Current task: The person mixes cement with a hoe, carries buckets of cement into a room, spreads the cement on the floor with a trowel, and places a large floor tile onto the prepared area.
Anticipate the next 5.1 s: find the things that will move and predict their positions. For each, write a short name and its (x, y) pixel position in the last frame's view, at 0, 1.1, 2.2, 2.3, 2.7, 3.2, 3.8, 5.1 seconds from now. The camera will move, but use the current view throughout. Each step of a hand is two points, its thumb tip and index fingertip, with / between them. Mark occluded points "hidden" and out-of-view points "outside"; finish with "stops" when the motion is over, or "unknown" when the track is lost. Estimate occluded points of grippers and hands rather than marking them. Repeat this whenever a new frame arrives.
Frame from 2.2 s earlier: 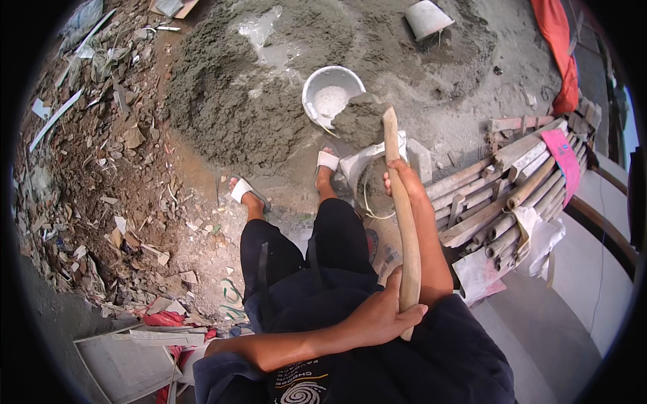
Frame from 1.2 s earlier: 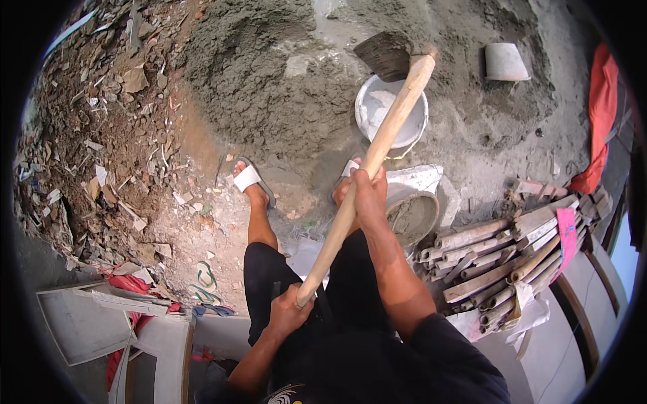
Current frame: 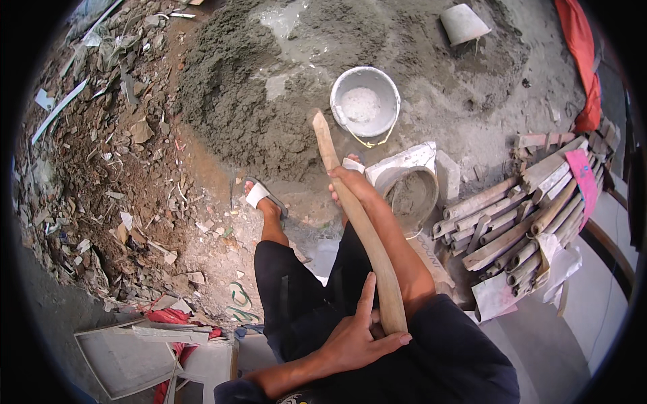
wooden-handled hoe: (349, 197) (415, 240) (296, 179) (298, 175) (298, 172) (264, 137) (277, 91) (268, 122)
left hand: (406, 338)/(362, 280) (283, 299)/(282, 287) (289, 258)/(274, 243) (290, 253)/(277, 236) (296, 272)/(283, 265) (300, 229)/(295, 234) (277, 188)/(272, 188) (303, 209)/(300, 211)
right hand: (329, 173)/(328, 179) (390, 243)/(391, 244) (281, 199)/(291, 199) (291, 201)/(299, 198) (287, 180)/(291, 185) (259, 140)/(270, 136) (270, 90)/(278, 88) (263, 125)/(276, 122)

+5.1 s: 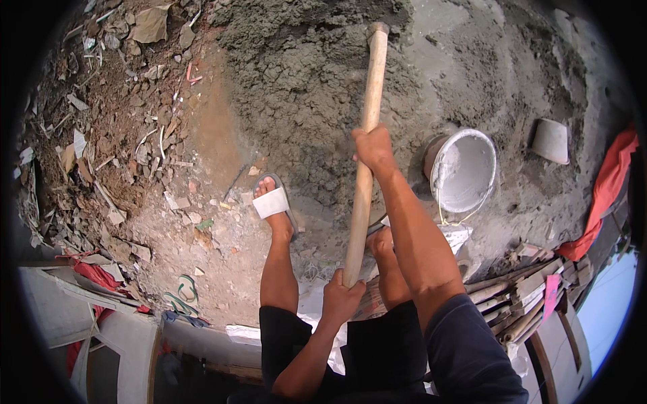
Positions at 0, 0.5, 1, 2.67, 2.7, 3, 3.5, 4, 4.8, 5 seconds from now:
wooden-handled hoe: (369, 131) (431, 131) (384, 226) (490, 278) (480, 269) (461, 228) (470, 171) (401, 261) (480, 244) (475, 229)
left hand: (362, 281)/(352, 278) (364, 267)/(354, 259) (271, 366)/(262, 362) outside/(403, 398) (394, 393)/(383, 387) (340, 306)/(336, 302) (436, 310)/(415, 295) (432, 362)/(415, 337) (381, 358)/(374, 349) (350, 310)/(344, 305)
right hand: (356, 130)/(369, 133) (420, 125)/(423, 129) (323, 268)/(334, 264) (468, 281)/(466, 274) (459, 278)/(460, 270) (432, 242)/(437, 238) (457, 151)/(457, 152) (379, 220)/(376, 225) (454, 256)/(458, 254) (438, 246)/(445, 243)

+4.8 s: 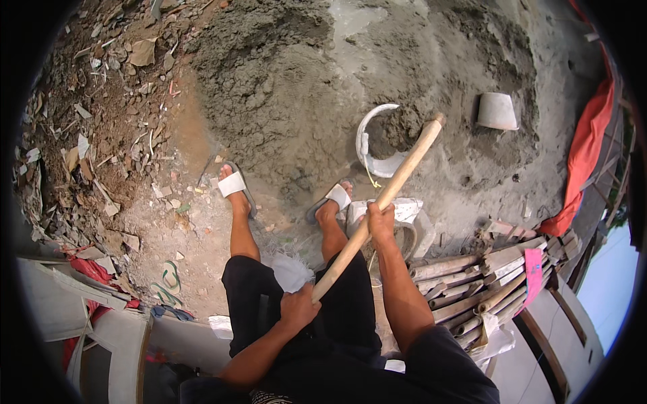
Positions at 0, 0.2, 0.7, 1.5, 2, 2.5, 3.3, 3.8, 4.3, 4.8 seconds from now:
wooden-handled hoe: (392, 189) (396, 184) (296, 138) (397, 211) (404, 192) (321, 122) (384, 210) (397, 202) (261, 148) (284, 89)
left hand: (318, 303)/(310, 293) (295, 266)/(290, 261) (306, 220)/(299, 226) (387, 379)/(370, 359) (279, 269)/(272, 262) (313, 198)/(303, 195) (407, 367)/(390, 344) (280, 287)/(275, 279) (232, 239)/(226, 234) (362, 176)/(373, 146)
right hand: (370, 201)/(377, 203) (357, 197)/(366, 196) (270, 118)/(279, 119) (388, 216)/(386, 218) (346, 214)/(355, 208) (290, 95)/(297, 100) (378, 210)/(376, 214) (349, 224)/(359, 222) (301, 261)/(302, 254) (346, 278)/(354, 275)

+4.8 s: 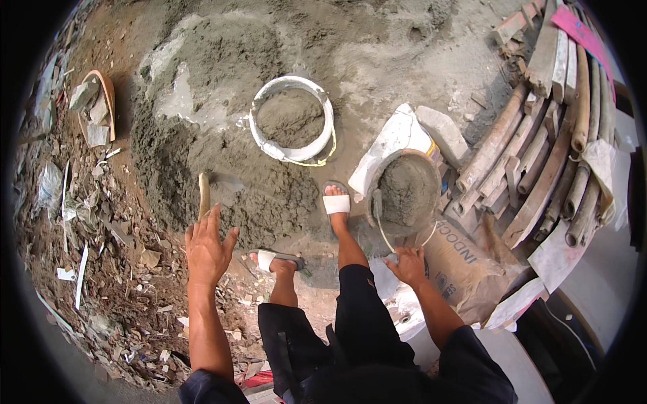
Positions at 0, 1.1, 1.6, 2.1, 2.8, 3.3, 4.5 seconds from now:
wooden-handled hoe: (204, 194) (212, 101) stops
white bucket with yellow handle: (291, 119) (291, 118) (282, 161) (283, 353) (369, 371) (404, 348) (415, 348)
gray-brown bucket with pale handle: (404, 192) (403, 191) (402, 193) (398, 181) (258, 238) (247, 343) (363, 388)
left hand: (233, 230)/(214, 205) (326, 161)/(311, 165) (307, 190)/(311, 204) (299, 368)/(314, 371) (382, 382)/(384, 378) (433, 363)/(423, 362) (435, 367)/(427, 370)
right hand: (388, 260)/(399, 247) (401, 263)/(404, 263) (427, 235)/(433, 240) (415, 187)/(429, 195) (196, 309)/(213, 291) (233, 373)/(232, 360) outside/(348, 397)

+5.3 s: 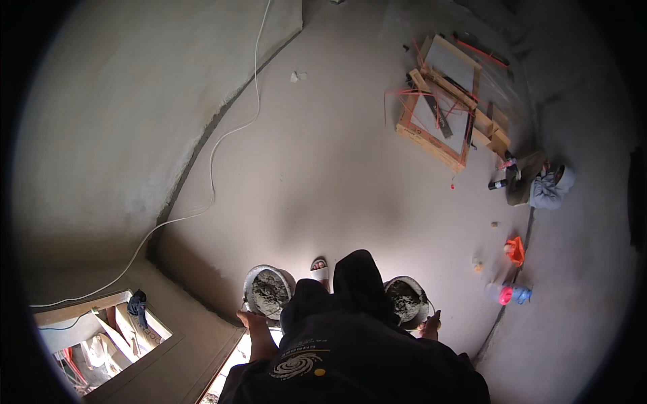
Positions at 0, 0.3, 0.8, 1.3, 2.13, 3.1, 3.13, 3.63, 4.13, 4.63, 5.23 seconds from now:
white bucket with yellow handle: (269, 292) (267, 220) (282, 108) (300, 46) outside outside outside outside outside outside (173, 10)
gray-brown bucket with pale handle: (405, 301) (401, 234) (402, 127) (397, 66) (399, 13) outside outside outside outside outside outside
left hand: (235, 310)/(248, 310) (234, 234)/(246, 230) (252, 109)/(261, 111) (278, 43)/(285, 47) outside outside outside outside outside outside (170, 10)/(173, 9)
right hand: (441, 310)/(426, 317) (436, 241)/(421, 249) (431, 131)/(423, 137) (427, 62)/(418, 66) (418, 8)/(413, 13) outside outside outside outside outside outside

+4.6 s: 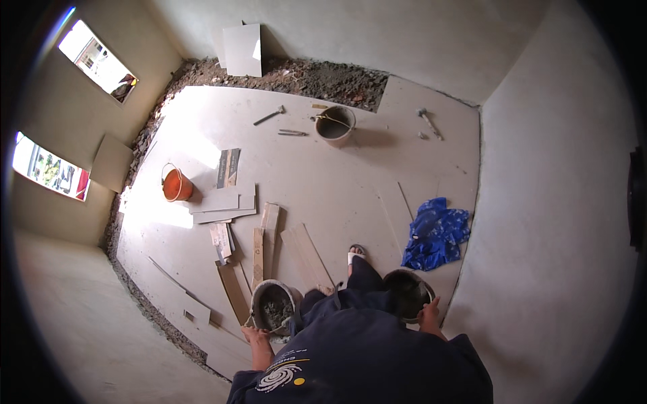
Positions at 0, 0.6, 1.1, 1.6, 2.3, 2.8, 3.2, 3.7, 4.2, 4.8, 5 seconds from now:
white bucket with yellow handle: (276, 307) (279, 234) (277, 174) (285, 138) (295, 139) stops
gray-brown bucket with pale handle: (408, 295) (405, 194) (385, 134) (376, 112) stops
left hand: (243, 324)/(251, 325) (244, 243)/(256, 242) (248, 172)/(256, 178) (257, 130)/(262, 138) (284, 130)/(287, 138) (182, 49)/(188, 51) (182, 13)/(190, 22) (187, 9)/(203, 17) (206, 3)/(208, 16) (208, 53)/(210, 59) (214, 81)/(211, 84)
right hand: (440, 296)/(426, 306) (423, 187)/(424, 199) (399, 126)/(405, 135) (381, 114)/(387, 118) (381, 182)/(388, 191) (320, 147)/(325, 156) (333, 141)/(338, 149) (347, 167)/(349, 176) (324, 152)/(325, 161) (262, 130)/(263, 136) (257, 127)/(260, 126)

